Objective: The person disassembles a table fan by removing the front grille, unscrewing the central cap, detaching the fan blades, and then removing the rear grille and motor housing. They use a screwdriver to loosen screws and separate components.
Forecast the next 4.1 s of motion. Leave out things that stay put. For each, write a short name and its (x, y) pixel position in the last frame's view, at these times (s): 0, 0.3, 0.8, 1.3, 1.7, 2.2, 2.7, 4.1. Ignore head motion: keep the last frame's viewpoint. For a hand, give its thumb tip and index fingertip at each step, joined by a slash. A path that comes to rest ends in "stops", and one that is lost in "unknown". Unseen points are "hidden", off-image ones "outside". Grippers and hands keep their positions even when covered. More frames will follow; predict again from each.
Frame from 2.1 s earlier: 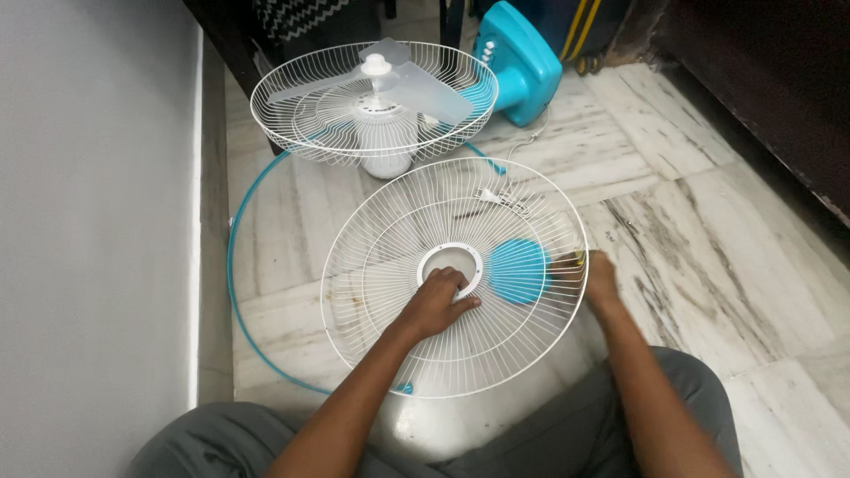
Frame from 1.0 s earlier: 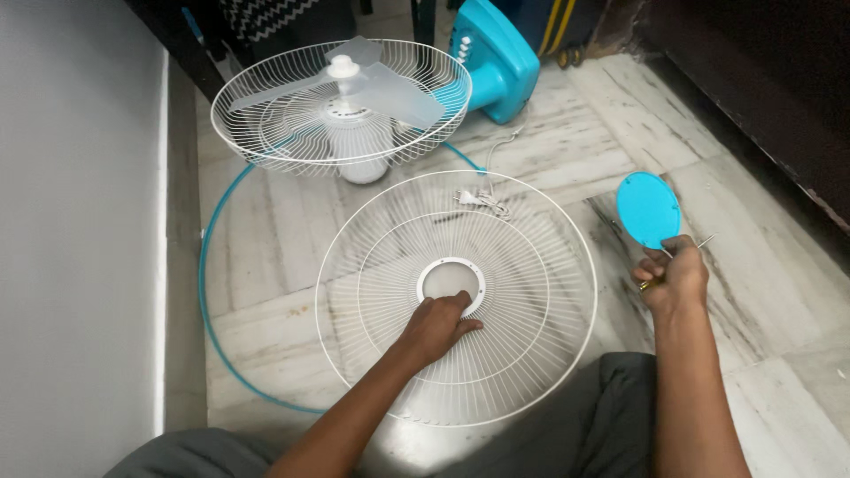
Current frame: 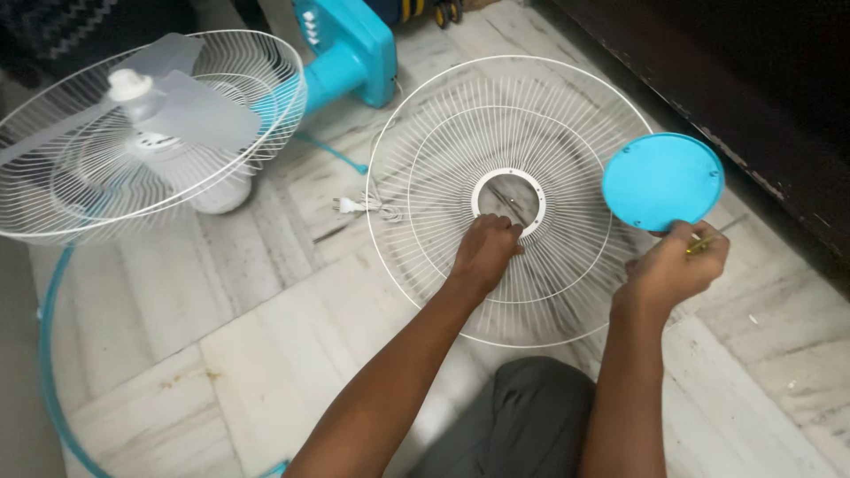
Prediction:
white wire front grille: (510, 202) (511, 210) (512, 211) (525, 197) (532, 189) (529, 197) (528, 209) (528, 209)
round blue grille cap: (663, 182) (652, 176) (646, 177) (601, 188) (599, 191) (596, 190) (557, 194) (480, 239)
yellow screwdriver: (701, 243) (700, 236) (699, 234) (652, 228) (651, 228) (648, 227) (597, 223) (403, 259)
left hand: (518, 250)/(515, 238) (517, 254)/(513, 248) (505, 251)/(511, 232) (517, 237)/(523, 221) (524, 228)/(530, 212) (517, 238)/(524, 220) (447, 254)/(470, 225) (63, 355)/(70, 337)
right hand: (680, 227)/(688, 226) (672, 221)/(678, 218) (669, 219)/(676, 214) (621, 216)/(630, 214) (621, 216)/(627, 215) (618, 216)/(625, 215) (572, 218)/(580, 216) (364, 252)/(382, 260)

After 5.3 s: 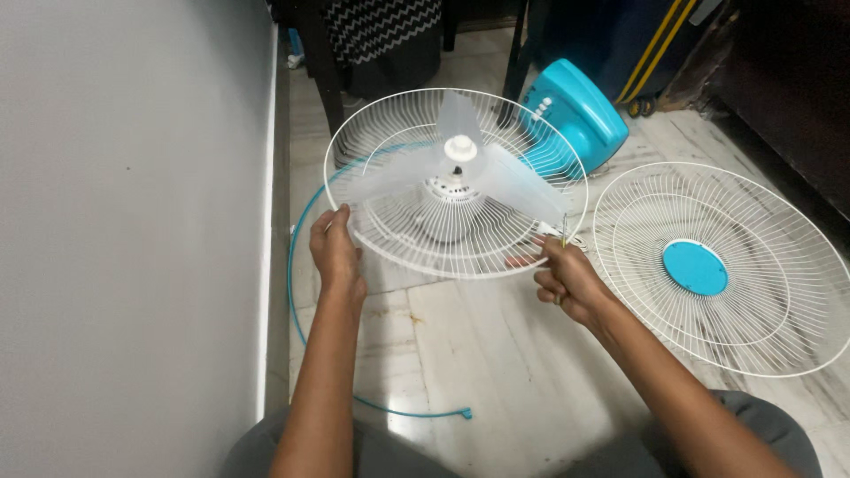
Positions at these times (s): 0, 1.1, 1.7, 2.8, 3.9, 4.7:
yellow screwdriver: (563, 242) (691, 355) (539, 265) (535, 253) (541, 260) (542, 266)
blue table fan: (462, 183) (492, 280) (493, 279) (502, 289) stops
white blade lock nut: (460, 146) (460, 146) (485, 255) (501, 273) stops
left hand: (345, 211)/(334, 213) (475, 245)/(479, 229) (506, 283)/(494, 236) (513, 308)/(497, 227) (512, 310)/(497, 227) (515, 315)/(495, 223)
right hand: (545, 243)/(532, 249) (633, 307)/(622, 301) (502, 265)/(501, 240) (492, 279)/(503, 248) stops

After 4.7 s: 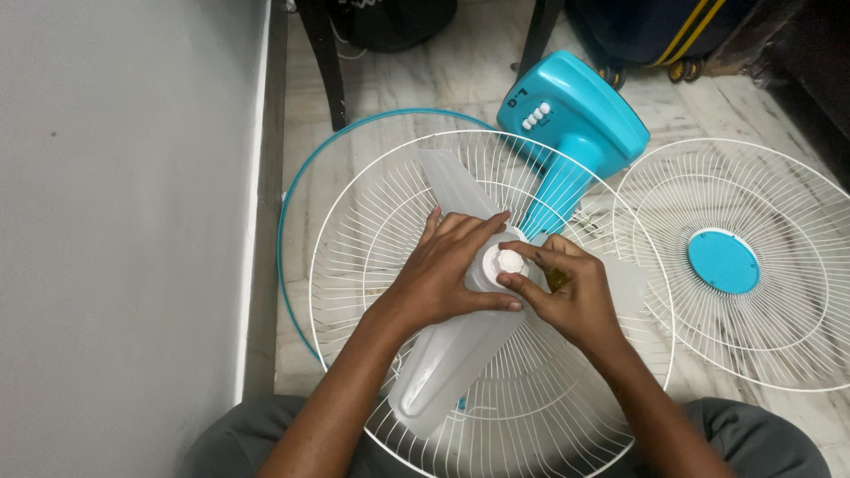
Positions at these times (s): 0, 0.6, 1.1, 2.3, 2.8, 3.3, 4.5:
yellow screwdriver: (556, 279) (569, 281) (571, 342) (541, 338) stops
white blade lock nut: (507, 263) (508, 260) (493, 249) stops
left hand: (519, 327)/(505, 217) (520, 322)/(511, 237) (513, 271)/(489, 240) (501, 261)/(502, 239) (507, 258)/(481, 236) (510, 261)/(491, 238) (496, 268)/(486, 234)
right hand: (503, 282)/(509, 245) (509, 287)/(519, 246) (554, 356)/(545, 335) (558, 305)/(555, 278) (513, 309)/(509, 241) (519, 298)/(509, 241) (520, 297)/(512, 239)

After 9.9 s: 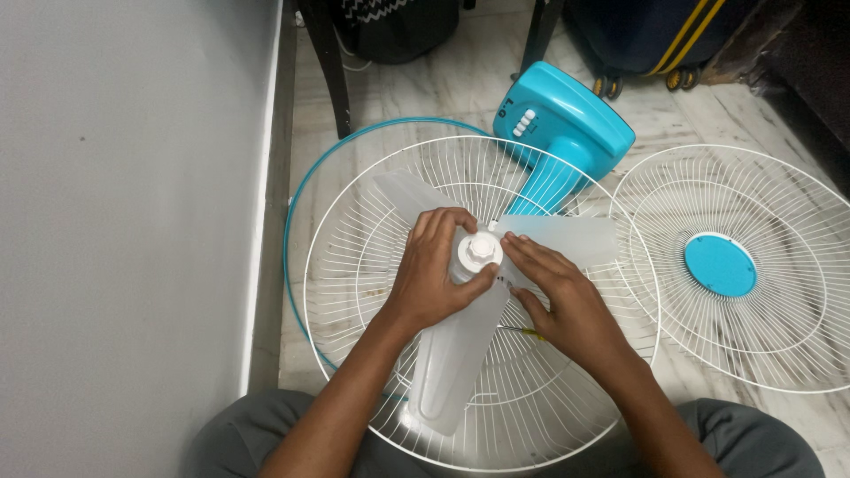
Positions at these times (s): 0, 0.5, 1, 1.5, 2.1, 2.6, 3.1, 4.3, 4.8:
left hand: (490, 271)/(473, 232) (480, 265)/(480, 234) (469, 261)/(489, 238) (478, 270)/(479, 231) (481, 278)/(485, 232) (481, 275)/(482, 219) (480, 277)/(484, 214) (482, 278)/(478, 212) (481, 279)/(484, 209)
right hand: (511, 299)/(503, 244) (512, 298)/(502, 244) (511, 298)/(501, 242) (511, 298)/(507, 261) (511, 298)/(499, 246) (513, 298)/(504, 259) (511, 297)/(500, 256) (514, 297)/(503, 270) (512, 296)/(500, 244)

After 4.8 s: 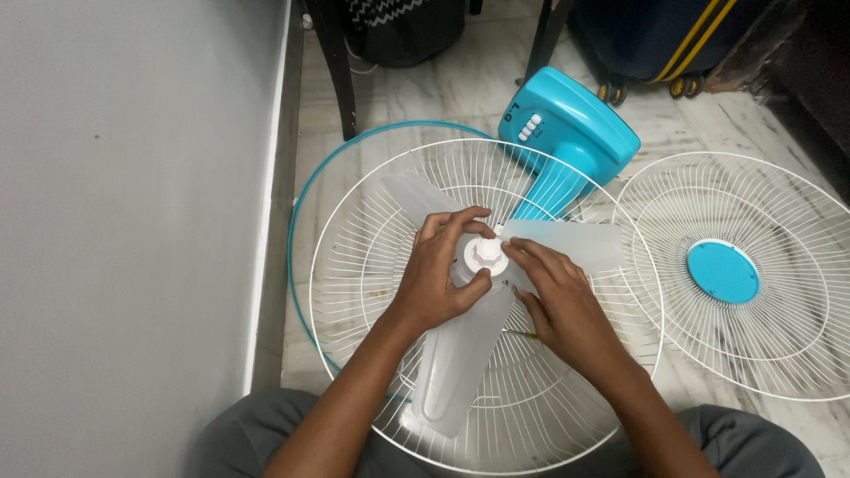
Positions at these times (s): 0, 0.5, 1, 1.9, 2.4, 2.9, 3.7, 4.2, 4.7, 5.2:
white blade lock nut: (486, 254) (486, 253) (486, 254) (486, 252) (486, 253) (486, 251) (472, 232) (530, 269) (717, 229) (677, 265)
left hand: (485, 281)/(488, 212) (484, 281)/(486, 213) (487, 282)/(487, 209) (491, 283)/(487, 211) (496, 278)/(484, 212) (490, 280)/(489, 216) (488, 257)/(471, 212) (521, 263)/(536, 253) (453, 228)/(450, 213) (457, 236)/(444, 232)
right hand: (516, 298)/(504, 247) (515, 299)/(503, 269) (514, 298)/(503, 247) (515, 298)/(506, 241) (515, 302)/(502, 271) (515, 298)/(507, 246) (513, 302)/(521, 230) (548, 276)/(557, 244) (737, 245)/(746, 232) (683, 276)/(682, 277)

